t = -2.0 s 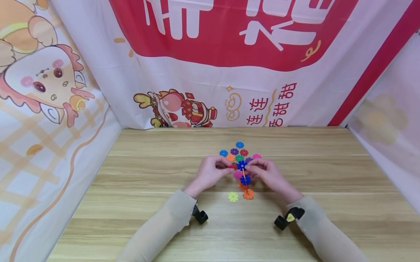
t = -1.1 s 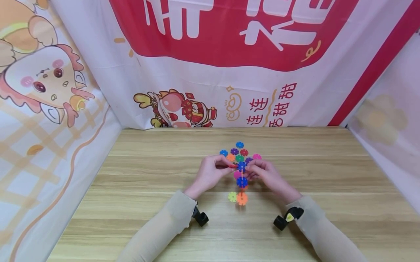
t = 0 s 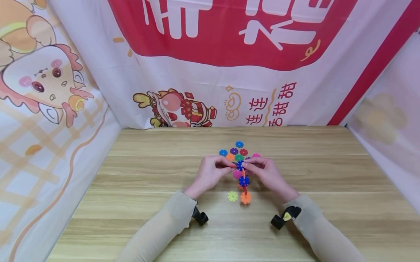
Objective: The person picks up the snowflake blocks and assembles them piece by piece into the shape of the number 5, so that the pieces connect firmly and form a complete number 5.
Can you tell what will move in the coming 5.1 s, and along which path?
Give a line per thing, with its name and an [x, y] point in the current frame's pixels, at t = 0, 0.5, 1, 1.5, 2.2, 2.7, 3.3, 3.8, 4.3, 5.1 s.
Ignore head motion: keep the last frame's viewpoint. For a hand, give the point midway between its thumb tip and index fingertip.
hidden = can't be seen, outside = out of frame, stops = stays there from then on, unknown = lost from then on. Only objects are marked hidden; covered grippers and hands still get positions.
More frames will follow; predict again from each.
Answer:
blue and orange snowflake block assembly: [244, 181] [242, 181] [246, 179] [249, 179] [249, 178] [249, 175] [250, 171] stops
red snowflake block: [234, 166] [234, 166] [237, 162] [240, 164] [240, 163] hidden hidden hidden [244, 151] [243, 153]
light blue snowflake block: [223, 153] [223, 153] [223, 153] [223, 153] [224, 153] [222, 152] [225, 150] [230, 153] [234, 153] [236, 155]
left hand: [231, 167] [231, 167] [226, 163] [220, 150] [220, 152] [219, 151] [220, 150] [225, 154] [229, 153] [231, 154]
right hand: [240, 163] [238, 163] [243, 160] [246, 160] [246, 159] [247, 157] [249, 154] stops

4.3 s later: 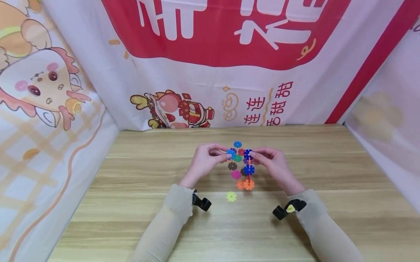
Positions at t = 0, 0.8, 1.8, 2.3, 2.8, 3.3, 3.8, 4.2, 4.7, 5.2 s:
red snowflake block: [241, 151] [240, 153] [243, 154] [249, 151] stops
light blue snowflake block: [231, 154] [233, 155] [236, 156] [241, 151] [242, 150] [242, 150] stops
yellow snowflake block: [231, 196] [231, 196] [231, 196] [231, 196] [231, 196] [230, 196] [226, 167] [231, 152] [231, 153] [232, 155]
left hand: [227, 153] [228, 154] [231, 154] [229, 159] [231, 194] [229, 198] [225, 170] [226, 150] stops
right hand: [248, 152] [246, 153] [239, 156] [246, 152] [247, 151] [247, 152] [247, 152] [246, 152] [246, 152] [244, 154]

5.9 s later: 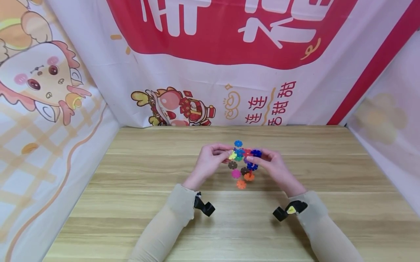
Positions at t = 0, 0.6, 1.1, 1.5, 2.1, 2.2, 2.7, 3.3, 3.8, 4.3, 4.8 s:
brown snowflake block: [232, 164] [232, 164] [232, 164] [232, 164] [232, 164] [232, 164] [232, 164] [232, 164] [232, 164] [227, 154] [229, 155]
left hand: [229, 151] [232, 154] [234, 156] [235, 155] [233, 152] [233, 151] [227, 146] [231, 163] [230, 164] [224, 156] [226, 155]

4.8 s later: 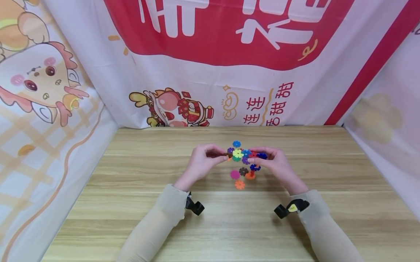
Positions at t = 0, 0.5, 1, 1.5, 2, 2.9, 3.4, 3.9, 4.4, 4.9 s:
blue and orange snowflake block assembly: [255, 167] [254, 169] [256, 172] [256, 173] [256, 173] [259, 168] [254, 163] [255, 151] [236, 146] [220, 145]
red snowflake block: [254, 154] [254, 157] [258, 159] [259, 160] [258, 161] [257, 156] [246, 152] [238, 149] [221, 150] [207, 149]
light blue snowflake block: [247, 153] [247, 155] [250, 158] [252, 159] [251, 160] [248, 157] [239, 154] [232, 153] [218, 156] [205, 156]
yellow snowflake block: [238, 154] [238, 157] [242, 159] [242, 161] [243, 162] [240, 158] [231, 157] [225, 160] [216, 164] [204, 164]
brown snowflake block: [228, 155] [230, 157] [235, 159] [235, 161] [236, 162] [234, 159] [224, 158] [219, 162] [213, 170] [202, 171]
left hand: [224, 155] [226, 157] [230, 160] [231, 161] [231, 162] [229, 160] [220, 159] [215, 163] [210, 167] [202, 170]
right hand: [246, 153] [245, 155] [243, 158] [241, 159] [242, 160] [246, 155] [244, 162] [245, 150] [228, 147] [213, 146]

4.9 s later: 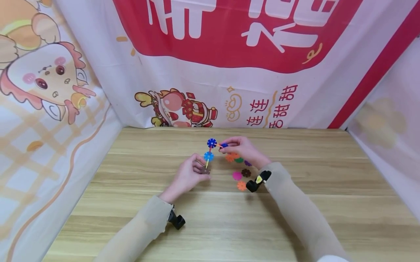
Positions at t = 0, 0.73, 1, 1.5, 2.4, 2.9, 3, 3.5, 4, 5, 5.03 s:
blue and orange snowflake block assembly: [224, 146] [215, 151] [212, 152] [213, 154] stops
red snowflake block: [210, 150] [202, 156] stops
light blue snowflake block: [209, 156] [201, 160] stops
yellow snowflake block: [207, 164] [200, 165] [199, 166] [198, 162] stops
brown snowflake block: [206, 171] [200, 169] [198, 170] [198, 166] stops
orange snowflake block: [230, 158] [230, 158] [230, 158] [230, 158] [234, 158] [224, 160] [219, 164] [209, 169] stops
right hand: [217, 147] [210, 150] [209, 149] [225, 148] [231, 158] [223, 161] [218, 164] [208, 168] stops

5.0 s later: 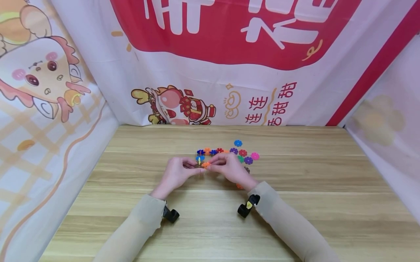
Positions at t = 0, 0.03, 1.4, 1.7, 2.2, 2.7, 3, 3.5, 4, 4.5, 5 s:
orange snowflake block: [240, 187] [240, 187] [240, 187] [242, 185] [240, 185] [239, 185] [239, 184] [235, 175] [229, 168] [218, 167] [213, 168]
right hand: [204, 165] [204, 165] [239, 182] [238, 184] [237, 184] [236, 184] [236, 183] [232, 173] [226, 166] [216, 164] [211, 165]

